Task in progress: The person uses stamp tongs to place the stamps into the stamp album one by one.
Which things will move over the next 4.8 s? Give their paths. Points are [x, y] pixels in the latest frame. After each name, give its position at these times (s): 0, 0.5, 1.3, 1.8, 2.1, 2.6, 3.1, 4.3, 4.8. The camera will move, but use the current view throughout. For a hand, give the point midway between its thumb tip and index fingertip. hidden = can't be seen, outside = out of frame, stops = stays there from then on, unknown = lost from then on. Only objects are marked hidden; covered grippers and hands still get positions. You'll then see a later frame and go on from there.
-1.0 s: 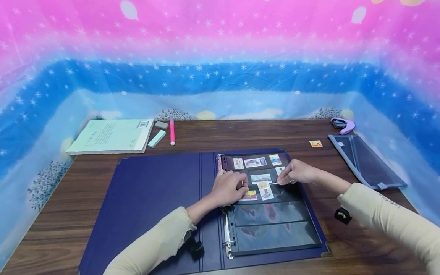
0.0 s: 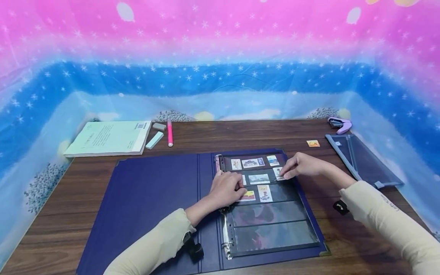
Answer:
metal stamp tongs: [279, 179] [306, 153] [326, 144] [322, 144] [321, 145] [310, 138] [289, 166] [289, 182] [289, 182]
orange and yellow stamp: [313, 143] [313, 143] [313, 143] [313, 143] [310, 145] [298, 140] [277, 169] [279, 188] [283, 192]
right hand: [275, 175] [300, 152] [318, 143] [314, 143] [313, 144] [303, 139] [284, 164] [284, 179] [284, 179]

